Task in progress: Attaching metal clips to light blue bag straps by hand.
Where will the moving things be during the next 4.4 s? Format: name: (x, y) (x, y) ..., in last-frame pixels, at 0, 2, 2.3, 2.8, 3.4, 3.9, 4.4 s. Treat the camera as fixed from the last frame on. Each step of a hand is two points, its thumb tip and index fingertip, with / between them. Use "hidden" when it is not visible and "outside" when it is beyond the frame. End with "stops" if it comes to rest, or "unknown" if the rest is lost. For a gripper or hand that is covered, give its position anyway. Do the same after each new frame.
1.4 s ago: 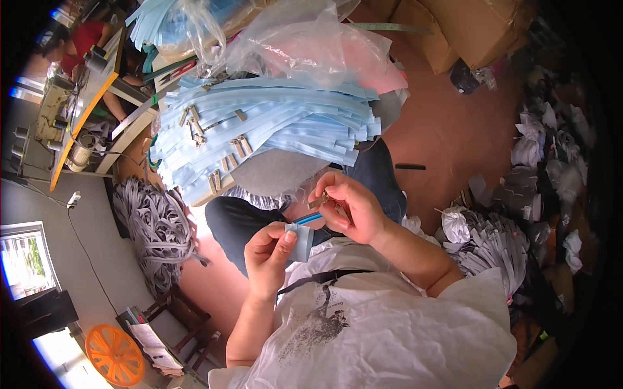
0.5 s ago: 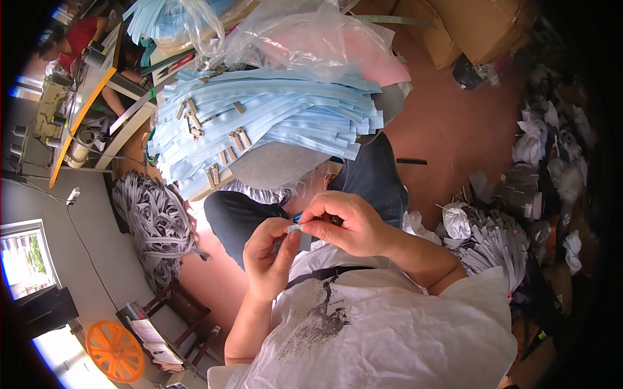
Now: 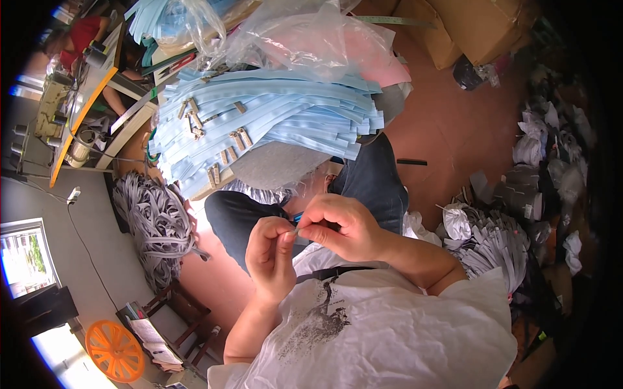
light blue zipper strap: (296, 234) (291, 227) (291, 228) (289, 230) (291, 227) (287, 224) (291, 229)

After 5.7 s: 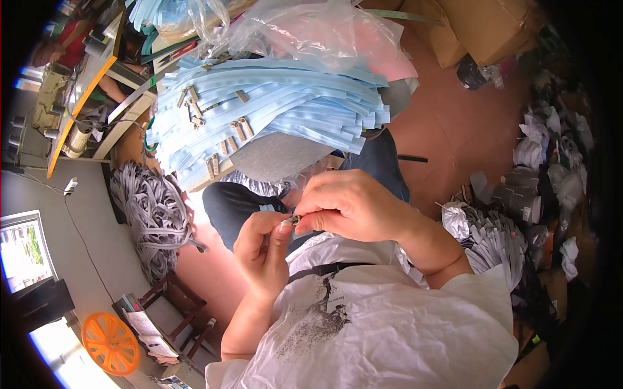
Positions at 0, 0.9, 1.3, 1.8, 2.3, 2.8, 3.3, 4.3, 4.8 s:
light blue zipper strap: (287, 223) (282, 219) (281, 222) (283, 221) (297, 232) (289, 230) (293, 231) (297, 233) (297, 236)
metal slider clip with pull tab: (294, 220) (264, 215) (267, 216) (277, 217) (289, 204) (294, 204) (289, 212) (287, 215) (287, 217)
left hand: (286, 224)/(284, 220) (254, 218)/(262, 209) (258, 222)/(265, 213) (277, 228)/(272, 215) (285, 225)/(282, 212) (271, 225)/(275, 218) (279, 226)/(279, 219) (280, 222)/(277, 222) (282, 224)/(284, 211)
right hand: (304, 231)/(305, 214) (291, 223)/(295, 197) (287, 223)/(287, 214) (286, 229)/(286, 215) (292, 209)/(291, 202) (302, 199)/(291, 195) (297, 215)/(288, 209) (296, 219)/(294, 209) (296, 221)/(300, 205)

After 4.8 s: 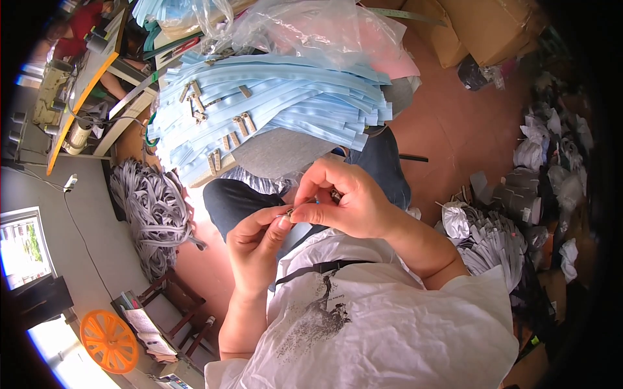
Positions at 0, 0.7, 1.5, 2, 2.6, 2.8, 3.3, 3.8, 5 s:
light blue zipper strap: (299, 232) (281, 215) (281, 233) (278, 239) (284, 227) (288, 225) (288, 240) (299, 227) (295, 228)
metal slider clip with pull tab: (289, 213) (270, 216) (274, 236) (279, 253) (293, 265) (294, 267) (292, 263) (288, 271) (313, 262)
metal slider clip with pull tab: (336, 195) (320, 213) hidden hidden hidden hidden hidden hidden hidden
left hand: (284, 220)/(285, 207) (259, 215)/(269, 205) (265, 234)/(272, 227) (268, 256)/(272, 244) (278, 270)/(278, 254) (281, 272)/(280, 256) (278, 267)/(277, 255) (291, 269)/(284, 265) (295, 264)/(287, 252)
right hand: (298, 217)/(303, 200) (284, 218)/(283, 211) (293, 241)/(293, 236) (290, 260)/(286, 237) (303, 265)/(296, 252) (301, 267)/(296, 254) (301, 263)/(295, 249) (307, 264)/(301, 255) (312, 260)/(304, 248)

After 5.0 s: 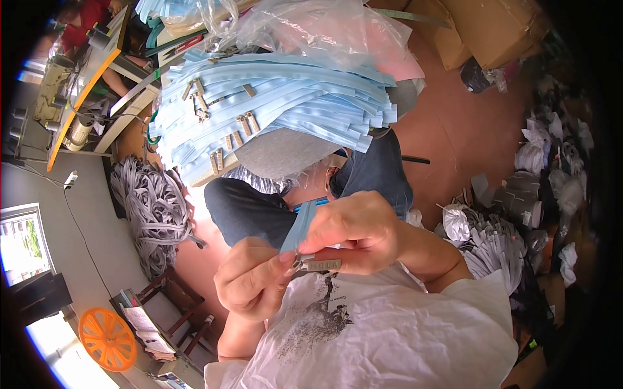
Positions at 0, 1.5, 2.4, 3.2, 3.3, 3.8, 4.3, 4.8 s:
light blue zipper strap: (299, 230) (287, 227) (284, 211) (278, 226) (274, 234) (274, 223) (273, 232) (271, 221)
metal slider clip with pull tab: (316, 265) (297, 255) (292, 231) (279, 233) (281, 237) (294, 254) (299, 261) hidden
left hand: (297, 266)/(290, 254) (292, 252)/(280, 246) (280, 235)/(277, 235) (264, 233)/(267, 230) (252, 234)/(256, 229) (265, 229)/(256, 201) (234, 217)/(250, 217) (244, 208)/(257, 212)
right hand: (316, 263)/(308, 250) (307, 252)/(301, 242) (300, 237)/(296, 224) (290, 240)/(285, 225) (290, 241)/(287, 228) (293, 249)/(290, 235) (294, 253)/(292, 244) (299, 246)/(291, 235)

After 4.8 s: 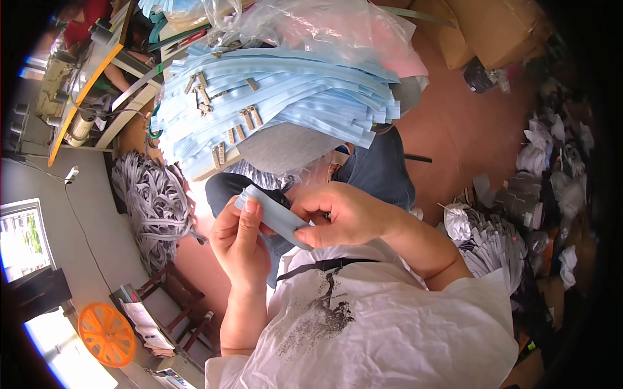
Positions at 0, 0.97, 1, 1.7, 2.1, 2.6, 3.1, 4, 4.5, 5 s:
light blue zipper strap: (274, 216) (335, 245) (332, 245) (321, 212) (296, 204) (291, 212) (302, 221) (284, 219) (298, 228) (301, 231)
metal slider clip with pull tab: (326, 216) hidden hidden hidden hidden (337, 195) (304, 206) (318, 207) (340, 209) (335, 204)
left hand: (246, 202)/(260, 206) (272, 237)/(243, 203) (301, 252)/(280, 204) (313, 221)/(308, 205) (294, 209)/(294, 199) (286, 205)/(288, 198) (296, 210)/(301, 214) (267, 206)/(275, 203) (282, 219)/(287, 214) (286, 223)/(292, 216)
right hand: (302, 241)/(294, 230) (345, 251)/(344, 243) (341, 251)/(339, 243) (331, 209)/(336, 210) (337, 175)/(332, 165) (343, 176)/(326, 180) (310, 214)/(312, 213) (330, 196)/(319, 198) (350, 195)/(337, 198) (347, 197)/(334, 201)

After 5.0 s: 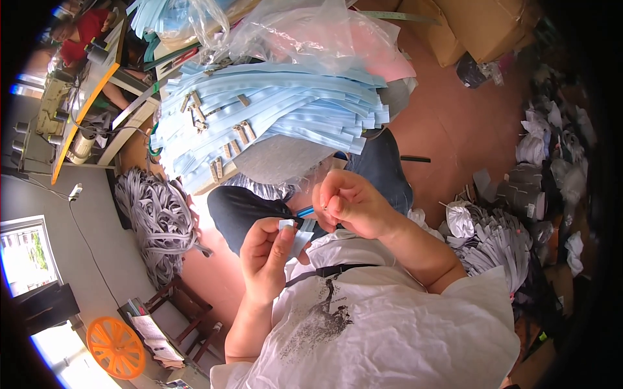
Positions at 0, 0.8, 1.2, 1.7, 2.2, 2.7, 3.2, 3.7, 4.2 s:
light blue zipper strap: (297, 238) (302, 240) (303, 240) (304, 241) (304, 240) (290, 228) (293, 227) (288, 227) (294, 230)
metal slider clip with pull tab: (326, 210) (314, 212) (311, 210) (312, 218) (308, 221) (299, 219) (297, 218) (295, 223) (296, 208)
left hand: (282, 232)/(287, 225) (288, 233)/(294, 227) (288, 234)/(295, 228) (292, 236)/(295, 232) (300, 237)/(299, 220) (290, 229)/(285, 220) (294, 229)/(286, 213) (293, 229)/(286, 218) (281, 228)/(279, 218)
right hand: (337, 203)/(326, 207) (320, 217)/(314, 209) (317, 218)/(311, 206) (314, 224)/(307, 207) (314, 229)/(307, 219) (306, 224)/(306, 216) (305, 220)/(302, 210) (307, 226)/(304, 213) (306, 210)/(303, 200)

